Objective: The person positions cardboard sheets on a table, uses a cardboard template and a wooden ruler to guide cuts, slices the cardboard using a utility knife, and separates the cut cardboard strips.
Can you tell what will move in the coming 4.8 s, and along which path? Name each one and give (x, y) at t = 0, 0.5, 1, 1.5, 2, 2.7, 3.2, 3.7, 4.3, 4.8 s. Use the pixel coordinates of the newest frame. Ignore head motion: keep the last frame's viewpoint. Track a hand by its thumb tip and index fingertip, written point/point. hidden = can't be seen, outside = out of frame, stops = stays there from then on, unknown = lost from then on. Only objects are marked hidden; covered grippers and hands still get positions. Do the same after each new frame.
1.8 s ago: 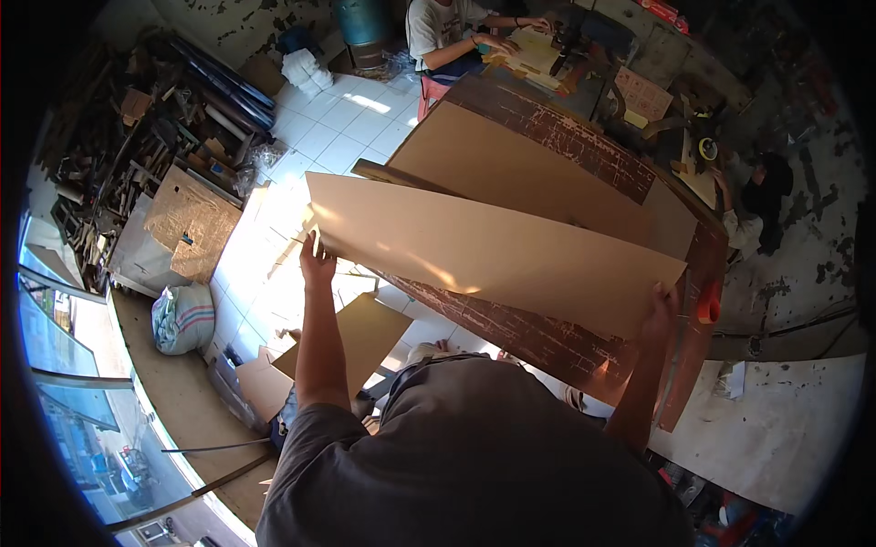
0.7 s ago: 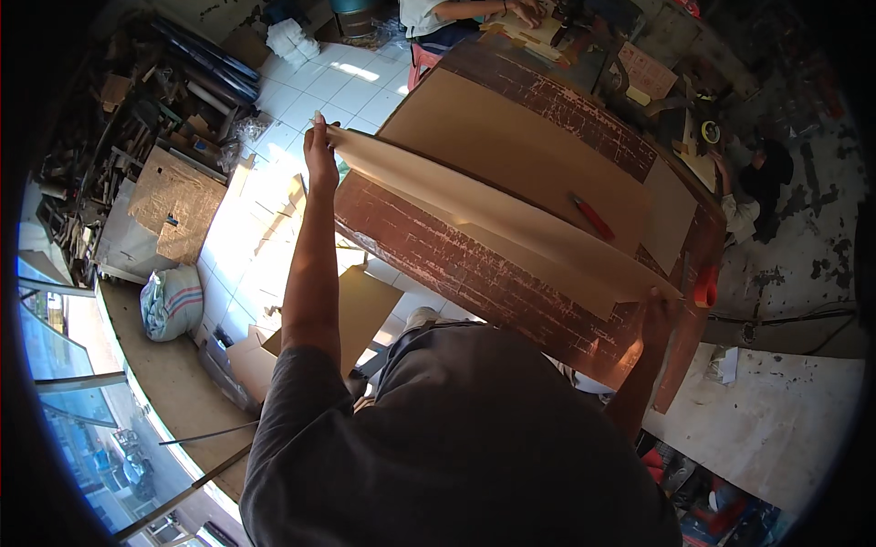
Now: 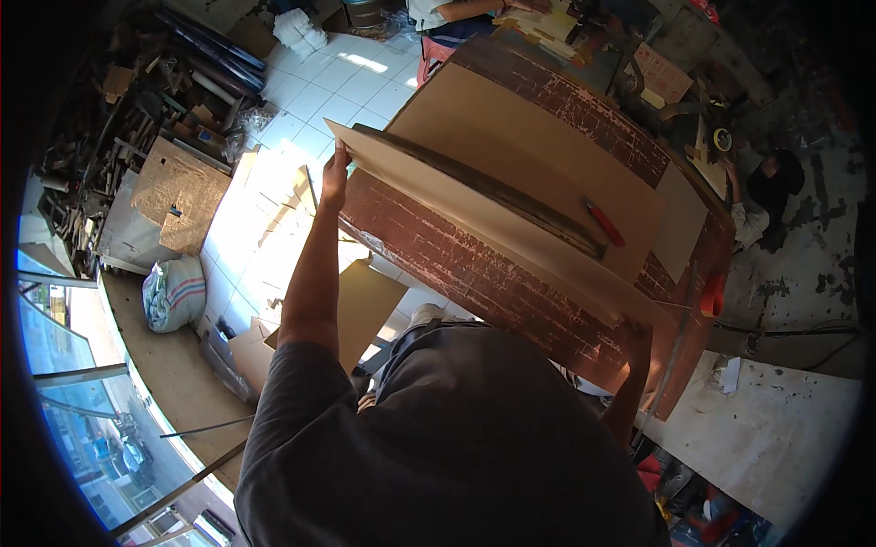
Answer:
long narrow cardboard strip: (490, 230) (509, 228) (497, 243) (500, 244) (486, 241) (487, 247) (484, 251) (487, 252) (484, 267) (484, 265)
left hand: (337, 140)/(349, 144) (349, 155)/(347, 152) (348, 162)/(345, 157) (355, 159)/(353, 158) (347, 163)/(350, 172) (342, 164)/(346, 165) (339, 169)/(345, 167) (345, 170)/(346, 169) (351, 187)/(350, 173) (365, 191)/(343, 169)
right hand: (624, 319)/(628, 310) (612, 322)/(616, 319) (606, 331)/(606, 328) (613, 330)/(617, 326) (614, 326)/(620, 320) (611, 328)/(619, 325) (611, 328)/(616, 326) (608, 332)/(614, 327) (603, 335)/(611, 330) (600, 334)/(609, 330)

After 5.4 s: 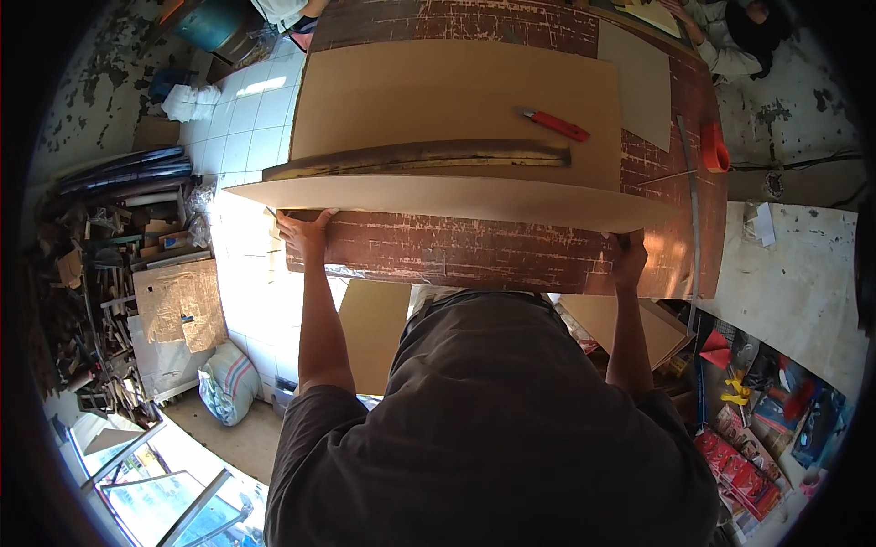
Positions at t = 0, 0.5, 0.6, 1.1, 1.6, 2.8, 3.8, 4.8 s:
long narrow cardboard strip: (458, 197) (471, 176) (473, 171) (531, 246) (643, 406) (664, 414) (624, 329) (618, 321)
left hand: (335, 209)/(277, 211) (316, 203)/(280, 209) (297, 205)/(280, 211) (324, 182)/(331, 167) (517, 269)/(526, 265) (504, 251)/(514, 245) (525, 234)/(532, 226) (526, 257)/(528, 244)
right hand: (613, 235)/(622, 224) (616, 240)/(623, 227) (619, 248)/(626, 236) (688, 342)/(689, 331) (742, 514)/(748, 503) (724, 448)/(724, 452) (656, 351)/(658, 357) (594, 333)/(599, 337)

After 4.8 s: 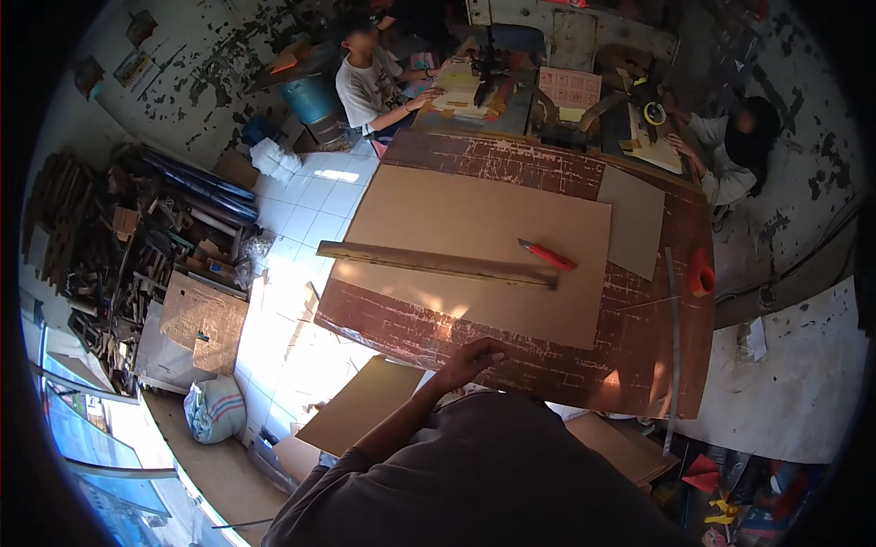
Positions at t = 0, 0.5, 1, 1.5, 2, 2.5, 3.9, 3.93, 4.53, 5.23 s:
large brown cardboard sheet: (472, 250) (472, 250) (472, 250) (472, 250) (472, 250) (472, 250) (477, 257) (476, 256) (465, 249) (460, 291)
long wooden ruler: (438, 264) (438, 264) (438, 264) (419, 264) (410, 262) (414, 268) (559, 275) (561, 273) (598, 258) (620, 245)
red utility knife: (547, 254) (547, 254) (538, 254) (508, 266) (512, 267) (518, 293) (615, 384) (617, 386) (631, 393) (665, 360)
left hand: (500, 356)/(506, 347) (503, 368)/(507, 361) (489, 377)/(491, 377) (431, 371)/(434, 370) (368, 323)/(372, 322) (357, 288)/(334, 276) (350, 276)/(339, 280) (348, 275)/(338, 280) (353, 275)/(354, 262) (328, 304)/(336, 297)
right hand: (571, 453)/(577, 458) (579, 304)/(578, 305) (550, 264)/(550, 250) (504, 284)/(514, 259) (512, 288)/(521, 258) (515, 317)/(525, 282) (609, 383)/(609, 396) (609, 382)/(609, 396) (629, 387)/(620, 398) (658, 354)/(652, 374)

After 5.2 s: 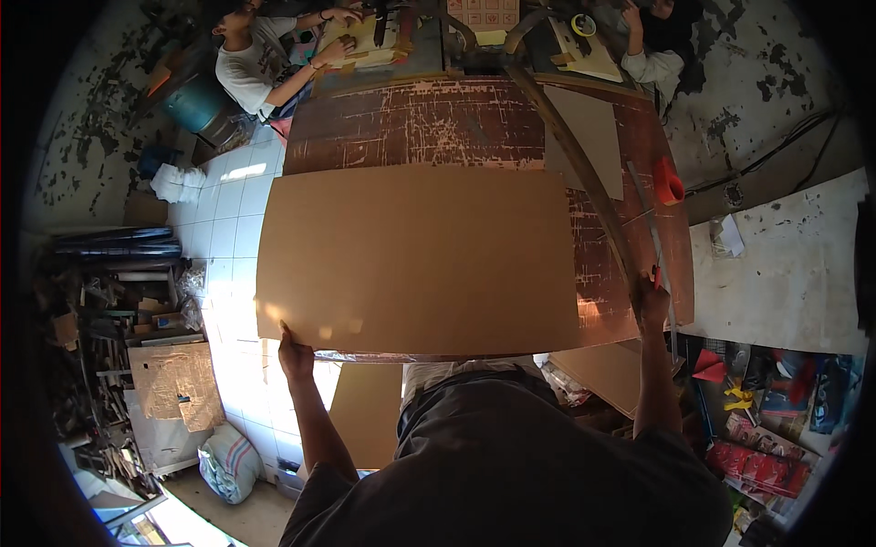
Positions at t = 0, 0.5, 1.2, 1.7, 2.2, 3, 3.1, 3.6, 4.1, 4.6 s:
large brown cardboard sheet: (416, 257) (419, 271) (411, 277) (415, 279) (419, 268) (437, 271) stops
long wooden ruler: (586, 171) (576, 187) (571, 190) (571, 190) (571, 190) (571, 190) (571, 190) (561, 187) (570, 170) (564, 166)
red utility knife: (654, 278) (635, 255) (627, 212) (611, 171) (639, 161) (606, 236) (588, 250) (587, 232) (603, 200) (571, 186)
grey rectangular cardboard template: (586, 141) (586, 141) (586, 141) (577, 142) (595, 122) (542, 206) (523, 223) (497, 261) (519, 253) (532, 253)
left hand: (286, 328)/(291, 316) (292, 335)/(298, 329) (300, 353)/(295, 348) (327, 359)/(312, 357) (343, 347)/(322, 353) (448, 288)/(451, 273) (459, 285)/(457, 272) (451, 302)/(446, 290) (475, 289)/(459, 277) (487, 292)/(470, 272)
right hand: (644, 271)/(641, 290) (626, 253)/(629, 261) (616, 216)/(619, 223) (596, 178)/(612, 177) (619, 166)/(624, 166) (588, 249)/(585, 250) (573, 261)/(571, 263) (582, 243)/(601, 215) (601, 210)/(609, 192) (562, 188)/(567, 177)

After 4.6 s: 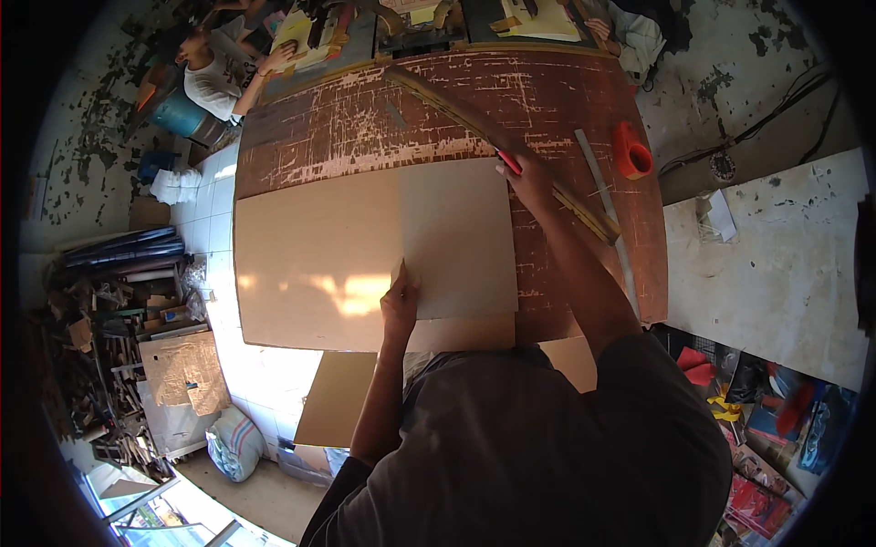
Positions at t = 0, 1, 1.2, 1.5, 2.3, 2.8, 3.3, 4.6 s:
red utility knife: (511, 163) (522, 160) (518, 159) (519, 158) (518, 155) (516, 155) (517, 154) (532, 154)
left hand: (416, 281)/(401, 260) (432, 184)/(411, 164) (429, 186)/(409, 166) (430, 185)/(407, 164) (430, 183)/(405, 163) (429, 186)/(409, 164) (430, 185)/(406, 164) (505, 269)/(496, 235)

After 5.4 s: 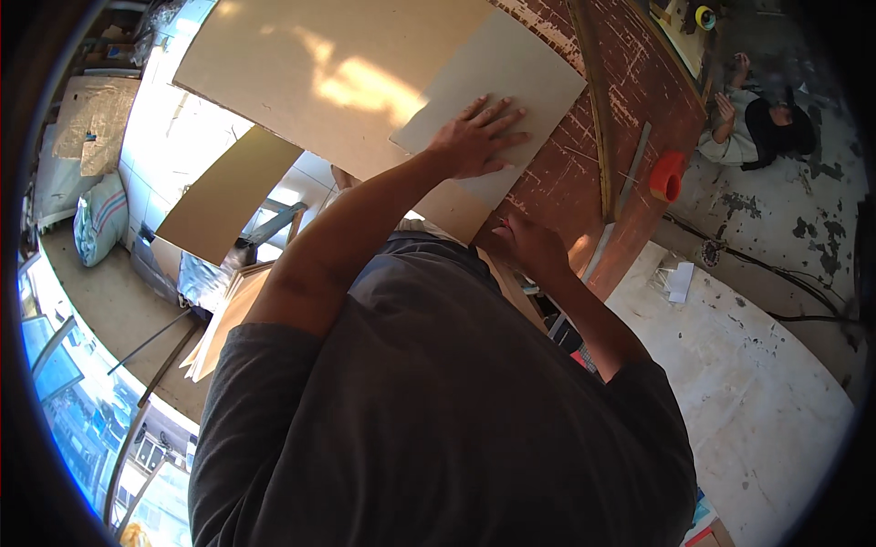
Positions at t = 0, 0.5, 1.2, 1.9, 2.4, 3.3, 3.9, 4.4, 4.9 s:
red utility knife: (505, 226) (503, 221) (518, 235) (501, 218) (514, 231) (531, 169) (488, 16) (486, 15) (499, 18)
grey rectangular cardboard template: (493, 107) (491, 106) hidden hidden hidden (396, 48) (383, 45) stops
right hand: (499, 233)/(513, 227) (499, 223)/(513, 220) (512, 239)/(526, 233) (498, 225)/(513, 219) (513, 236)/(526, 228) (514, 162)/(519, 157) (465, 14)/(491, 8) (462, 10)/(487, 10) (469, 14)/(491, 16)

